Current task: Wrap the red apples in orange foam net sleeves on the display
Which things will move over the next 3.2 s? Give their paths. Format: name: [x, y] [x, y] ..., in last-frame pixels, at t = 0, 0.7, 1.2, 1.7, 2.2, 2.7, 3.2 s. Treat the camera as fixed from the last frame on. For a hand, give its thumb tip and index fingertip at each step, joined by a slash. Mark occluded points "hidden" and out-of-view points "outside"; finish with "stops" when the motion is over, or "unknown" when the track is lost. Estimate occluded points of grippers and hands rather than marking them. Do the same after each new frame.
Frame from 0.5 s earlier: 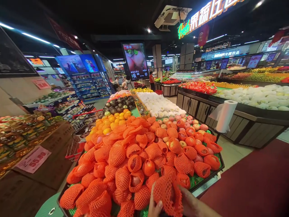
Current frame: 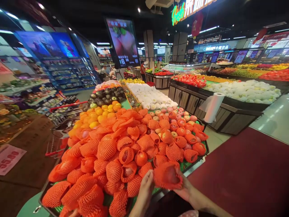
red apple in orange foam net: [168, 175] [155, 175] [169, 174] [168, 124] [164, 124] stops
orange foam net sleeve: hidden hidden hidden hidden [134, 116] [135, 123] [166, 159]
left hand: [154, 172]/[156, 178] [164, 180]/[151, 163] [169, 182]/[166, 162] [159, 161]/[159, 152] [134, 159]/[134, 152] [137, 142]/[138, 141] [161, 161]/[160, 169]
right hand: [178, 172]/[168, 177] [169, 167]/[166, 172] [167, 175]/[169, 162] [167, 121]/[172, 117] [140, 124]/[137, 116] [137, 127]/[139, 127] [173, 165]/[177, 164]

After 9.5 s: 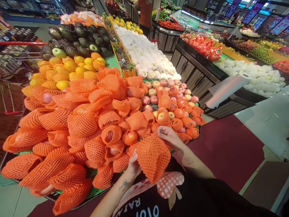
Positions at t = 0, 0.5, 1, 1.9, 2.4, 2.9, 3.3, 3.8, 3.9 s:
orange foam net sleeve: [153, 157] [144, 144] [146, 140] [147, 150] [149, 93] [154, 99] stops
red-yellow apple: [152, 156] [145, 144] [146, 141] [147, 147] [151, 93] hidden hidden hidden hidden
large red apple: [148, 109] [148, 109] [148, 109] [148, 109] [148, 109] [148, 109] [145, 101] [148, 99] [148, 99]
right hand: [155, 134]/[158, 134] [154, 152]/[151, 150] [155, 135]/[149, 133] [151, 138]/[140, 144] [150, 100]/[146, 89] [147, 106]/[143, 106] [147, 109]/[144, 111] [147, 106]/[147, 94] [146, 106]/[147, 94]

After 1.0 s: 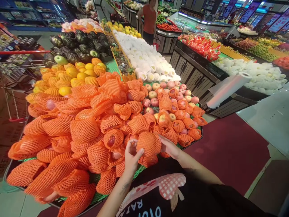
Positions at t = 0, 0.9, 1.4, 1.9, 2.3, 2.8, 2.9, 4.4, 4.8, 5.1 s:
orange foam net sleeve: [148, 144] [149, 154] [148, 95] [151, 109] stops
red-yellow apple: [148, 144] [149, 150] [150, 95] hidden hidden hidden hidden hidden [151, 108] [151, 108]
large red apple: [149, 112] [149, 112] [149, 112] [149, 112] [146, 104] [148, 102] [148, 102] [120, 153] [126, 155] [137, 155]
orange foam net sleeve: hidden hidden hidden hidden hidden hidden hidden [125, 85] [142, 127] [158, 141]
left hand: [143, 148]/[138, 143] [141, 150]/[142, 155] [114, 158]/[122, 150] [114, 152]/[120, 151] [116, 149]/[119, 150] [114, 147]/[117, 148] [114, 147]/[117, 148] [120, 167]/[117, 144] [127, 179]/[126, 139] [134, 174]/[138, 139]
right hand: [157, 138]/[151, 137] [153, 142]/[143, 148] [151, 103]/[147, 92] [148, 109]/[144, 109] [148, 112]/[145, 114] [147, 109]/[147, 97] [146, 109]/[148, 97] [126, 91]/[124, 91] [151, 127]/[154, 125] [166, 137]/[167, 128]

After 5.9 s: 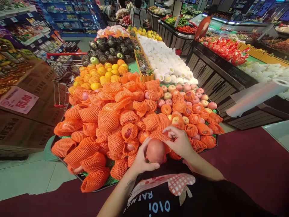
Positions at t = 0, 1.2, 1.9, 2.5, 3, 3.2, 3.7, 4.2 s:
large red apple: [155, 151] [161, 143] [163, 140] [150, 139] [137, 120] [141, 118] stops
orange foam net sleeve: [163, 134] [161, 140] [162, 139] [150, 139] [137, 120] [141, 118] stops
orange foam net sleeve: [140, 108] [140, 108] [140, 108] [140, 108] [140, 108] [140, 108] [140, 98] [159, 133]
left hand: [159, 167]/[153, 140] [148, 145]/[151, 138] [151, 139]/[151, 144] [156, 146]/[145, 129] [145, 127]/[132, 114] [143, 123]/[137, 109] [140, 125]/[136, 116] [161, 134]/[159, 138]
right hand: [164, 138]/[162, 136] [168, 132]/[158, 139] [166, 129]/[157, 130] [160, 146]/[155, 140] [155, 140]/[157, 139] [154, 121]/[155, 122] [141, 98]/[143, 100] [162, 141]/[157, 142]

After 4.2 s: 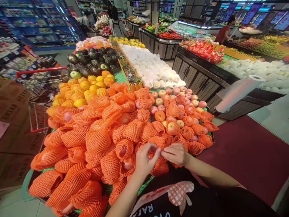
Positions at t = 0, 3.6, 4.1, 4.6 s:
orange foam net sleeve: [157, 145] [221, 134] [218, 136] [215, 137]
red apple: hidden [204, 131] [207, 135] [211, 138]
left hand: [158, 147]/[157, 151] [209, 136]/[201, 127] unknown
right hand: [161, 154]/[156, 155] [215, 131]/[206, 128] [258, 141]/[243, 139] [212, 127]/[209, 128]

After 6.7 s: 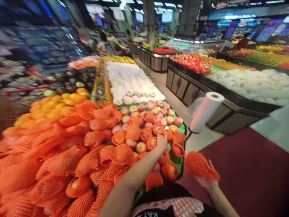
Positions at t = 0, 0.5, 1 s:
orange foam net sleeve: [200, 166] [180, 144] [178, 138]
red apple: [196, 164] [180, 144] [177, 139]
left hand: [170, 144]/[168, 139] [168, 148]/[166, 135] [159, 156]/[158, 142]
right hand: [208, 156]/[196, 157] [185, 140]/[182, 138] [162, 144]/[160, 141]

